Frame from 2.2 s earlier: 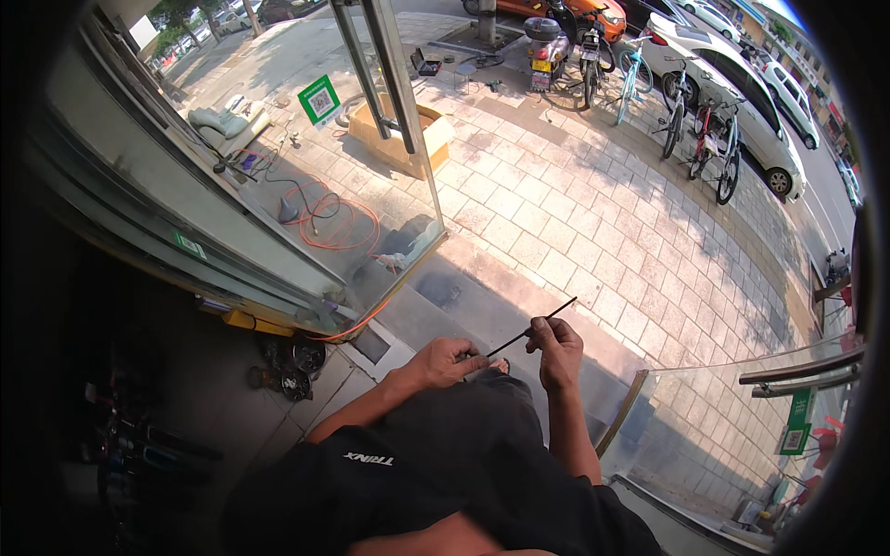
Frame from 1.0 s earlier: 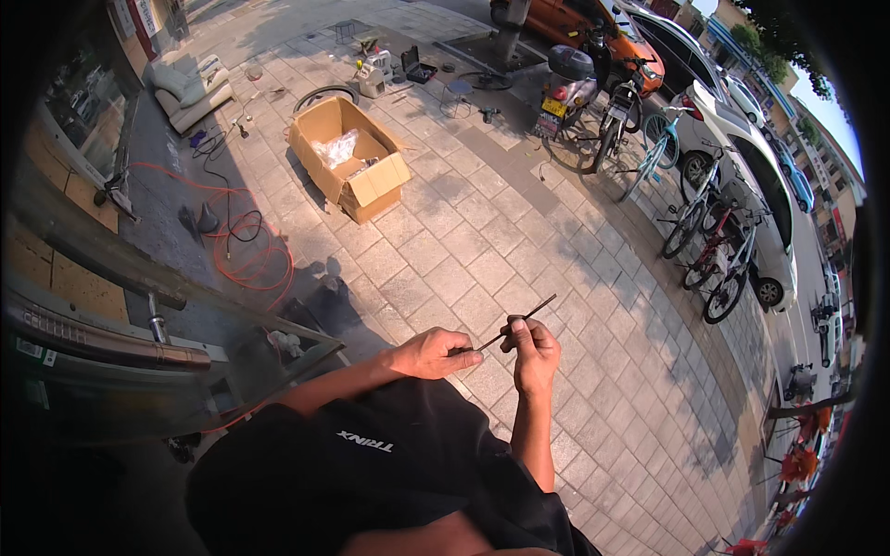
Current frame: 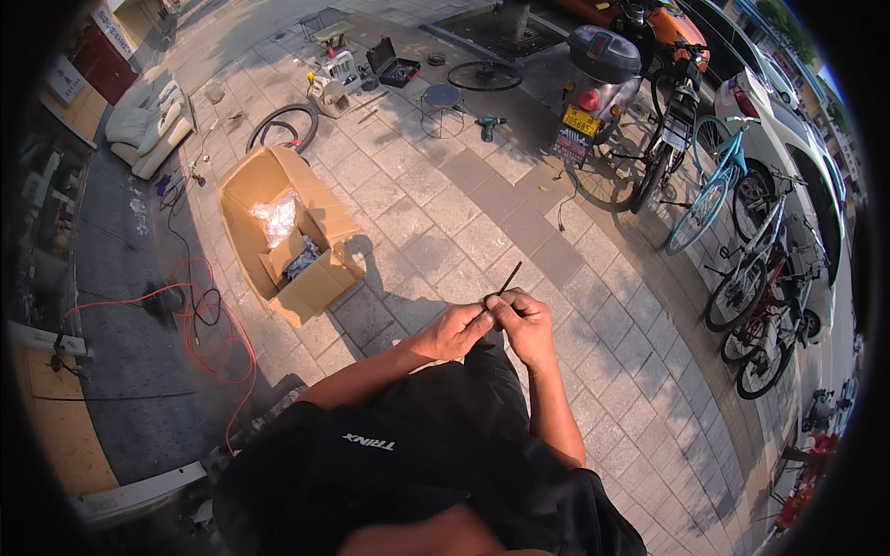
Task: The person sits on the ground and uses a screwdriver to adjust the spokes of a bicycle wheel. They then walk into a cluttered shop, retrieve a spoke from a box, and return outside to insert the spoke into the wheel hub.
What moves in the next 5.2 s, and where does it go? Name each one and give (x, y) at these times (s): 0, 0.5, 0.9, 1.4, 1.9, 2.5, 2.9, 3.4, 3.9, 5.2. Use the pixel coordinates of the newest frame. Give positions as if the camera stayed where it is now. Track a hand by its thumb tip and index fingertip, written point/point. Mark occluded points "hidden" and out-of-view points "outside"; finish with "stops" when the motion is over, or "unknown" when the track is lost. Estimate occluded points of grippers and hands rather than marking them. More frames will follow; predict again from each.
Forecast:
thin black bicycle spokes: (498, 292) (418, 122) (405, 64) (402, 40) (407, 58) (406, 56) (412, 55) (442, 27) (464, 15) hidden
black bicycle wheel with hub motor: (484, 75) (484, 75) (484, 75) (484, 75) (484, 75) (484, 75) (486, 75) (483, 48) (456, 47) (468, 17)
green-handled screwdriver: hidden hidden hidden (467, 77) (464, 97) (474, 109) (497, 91) (475, 42) (482, 91) hidden
teal cordless drill: (489, 126) (489, 126) (489, 126) (489, 126) (489, 126) (489, 126) (489, 126) (489, 126) (489, 126) (504, 70)
left hand: (490, 315)/(488, 321) (425, 127)/(430, 136) (409, 63)/(408, 70) (405, 40)/(404, 42) (408, 59)/(404, 57) (406, 56)/(403, 52) (412, 54)/(410, 53) (450, 32)/(444, 36) (464, 24)/(455, 22) (458, 23)/(453, 25)
right hand: (492, 297)/(489, 304) (437, 118)/(435, 125) (497, 103)/(496, 111) (476, 95)/(479, 102) (465, 114)/(465, 116) (471, 125)/(478, 126) (493, 98)/(491, 100) (472, 38)/(474, 45) (475, 98)/(478, 103) (491, 66)/(499, 77)

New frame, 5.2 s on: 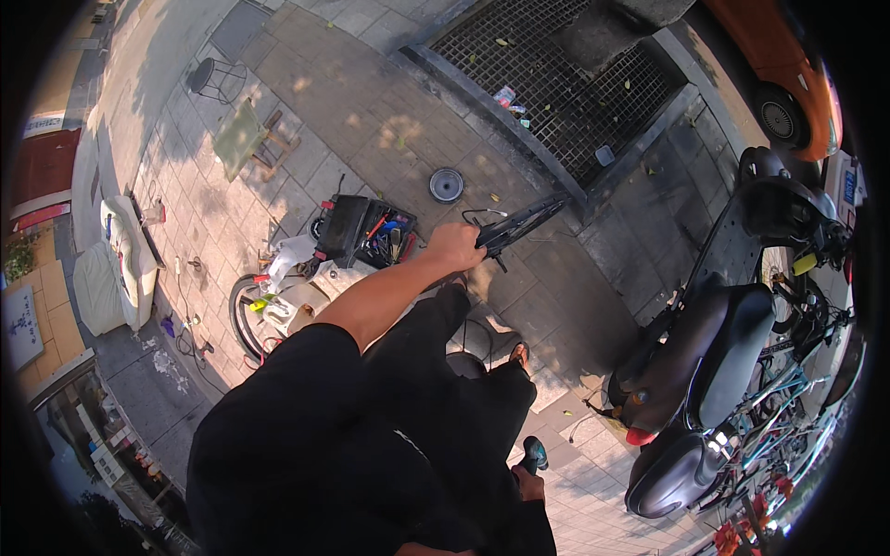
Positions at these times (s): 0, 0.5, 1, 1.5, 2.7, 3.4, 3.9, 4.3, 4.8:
black bicycle wheel with hub motor: (512, 228) (311, 106) (195, 81) (180, 93) (326, 92) (306, 84) (281, 72) (260, 35) outside
green-handled screwdriver: hidden hidden hidden hidden hidden (243, 108) (319, 5) (315, 53) (258, 29)
teal cordless drill: (533, 456) (553, 289) (536, 61) outside (253, 103) (258, 114) stops
wooden folding stool with green seat: (248, 138) (248, 138) (248, 138) (248, 138) (248, 138) (256, 112) (303, 5) (310, 23) (310, 23)
left hand: (485, 253)/(473, 245) (305, 141)/(294, 151) (213, 110)/(212, 126) (233, 119)/(234, 135) (345, 63)/(353, 55) (330, 62)/(338, 53) (308, 73)/(321, 65) (292, 62)/(306, 58) (291, 49)/(303, 48)
right hand: (513, 467)/(517, 477) (548, 338)/(560, 344) (534, 84)/(554, 87) outside (259, 86)/(256, 85) (251, 102)/(257, 105) (301, 6)/(309, 10) (310, 45)/(308, 51) (277, 38)/(278, 47)

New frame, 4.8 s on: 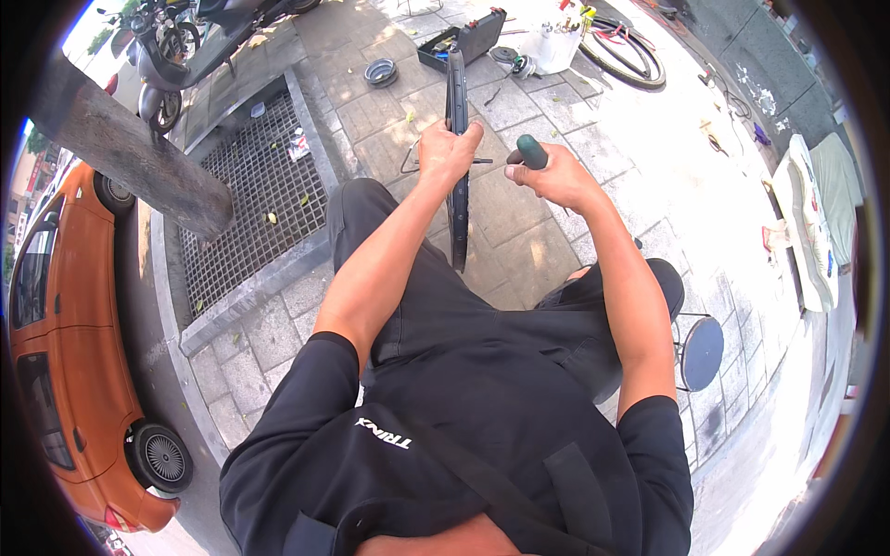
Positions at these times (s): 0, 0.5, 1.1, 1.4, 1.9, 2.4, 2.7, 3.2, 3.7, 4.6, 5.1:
thin black bicycle spokes: (454, 84) (476, 102) (457, 68) (481, 67) (513, 36) (528, 202) (513, 228) (520, 250) (513, 240) (518, 214) (484, 184)
black bicycle wheel with hub motor: (458, 160) (479, 169) (474, 135) (476, 147) (465, 163) (437, 152) (442, 154) (444, 152) (441, 150) (447, 145) (449, 142)
green-handled screwdriver: (533, 153) (536, 155) (526, 250) stops
left hand: (476, 124)/(464, 143) (486, 110)/(471, 142) (469, 79)/(481, 106) (488, 85)/(497, 113) (487, 94)/(482, 118) (395, 77)/(406, 94) (388, 73)/(396, 90) (392, 67)/(397, 85) (395, 66)/(399, 84) (405, 66)/(409, 85) (415, 69)/(421, 87)
right hand: (511, 172)/(515, 168) (517, 167)/(526, 169) (526, 182)/(532, 185) (490, 66)/(490, 73) (538, 9)/(528, 13) (524, 180)/(520, 184) (511, 204)/(506, 206) (516, 229)/(514, 232) (505, 214)/(496, 213) (502, 191)/(497, 200) (476, 182)/(479, 191)

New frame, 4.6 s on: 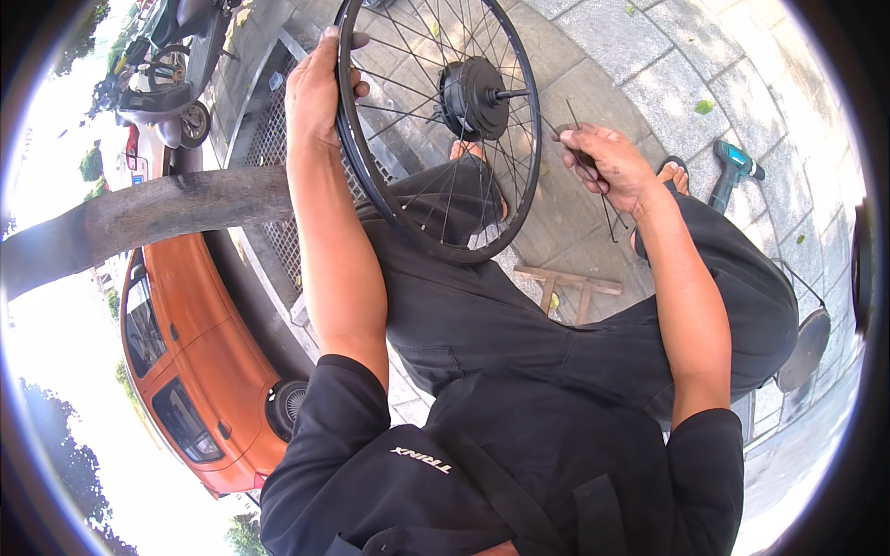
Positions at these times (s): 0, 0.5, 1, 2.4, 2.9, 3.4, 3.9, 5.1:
thin black bicycle spokes: (592, 170) (536, 129) (507, 112) (516, 128) (532, 149) (524, 84) (558, 93) (490, 88)
left hand: (332, 31)/(362, 43) (344, 30)/(376, 40) (350, 23)/(390, 37) (369, 15)/(405, 35) (367, 15)/(404, 32) (354, 24)/(389, 38) stops
right hand: (563, 139)/(559, 150) (523, 132)/(533, 138) (505, 121)/(513, 122) (494, 124)/(512, 134) (505, 117)/(508, 120) (533, 90)/(536, 93) (519, 85)/(520, 83) (489, 79)/(497, 84)

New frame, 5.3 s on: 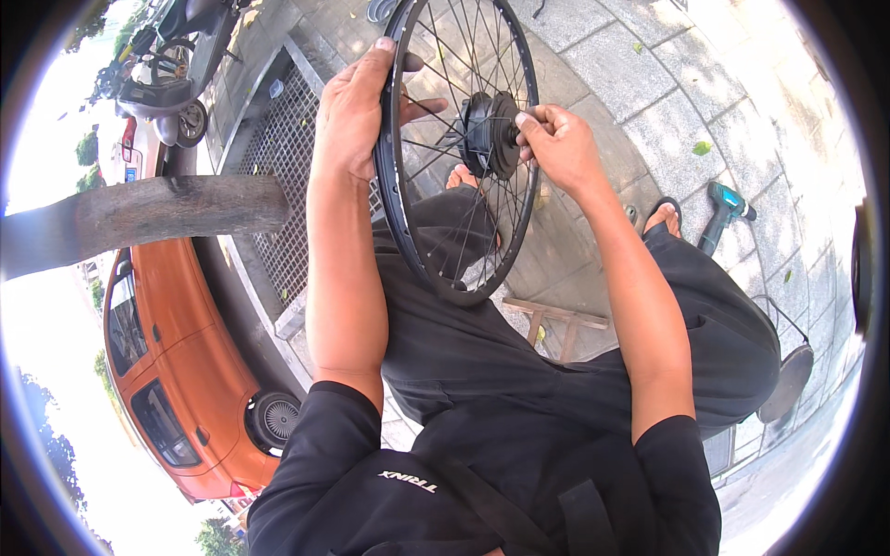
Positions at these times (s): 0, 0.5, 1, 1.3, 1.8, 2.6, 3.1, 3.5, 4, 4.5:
thin black bicycle spokes: (521, 125) hidden hidden hidden (541, 236) (474, 172) (474, 182) stops
black bicycle wheel with hub motor: (476, 136) (474, 156) (538, 174) (537, 173) (531, 173) (540, 194) stops
left hand: (384, 43)/(418, 66) (428, 43)/(468, 66) (455, 137)/(471, 117) (553, 238)/(564, 236) (542, 234)/(542, 229) (471, 169)/(463, 162) (467, 189)/(465, 183) (462, 186)/(460, 181) (465, 195)/(463, 187) (454, 190)/(454, 186)
right hand: (519, 116)/(520, 123) (526, 78)/(534, 83) (529, 52)/(553, 27) (530, 50)/(551, 31) (549, 57)/(566, 45) (554, 89)/(566, 72) stops

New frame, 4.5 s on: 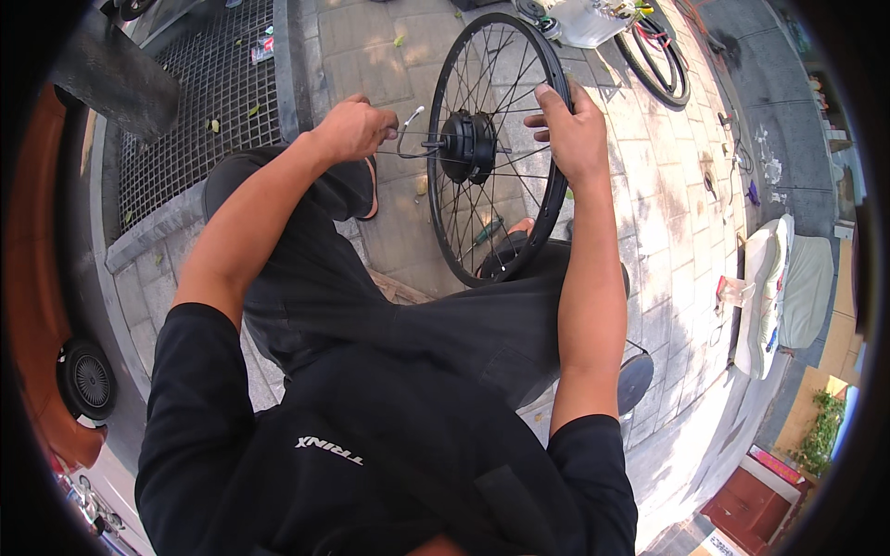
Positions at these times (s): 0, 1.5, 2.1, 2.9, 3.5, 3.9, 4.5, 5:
right hand: (544, 88)/(546, 83) (546, 89)/(547, 85) (549, 90)/(547, 87) (546, 89)/(544, 87) (544, 89)/(544, 85) (578, 81)/(551, 86) (502, 165)/(510, 142) (511, 164)/(507, 141)

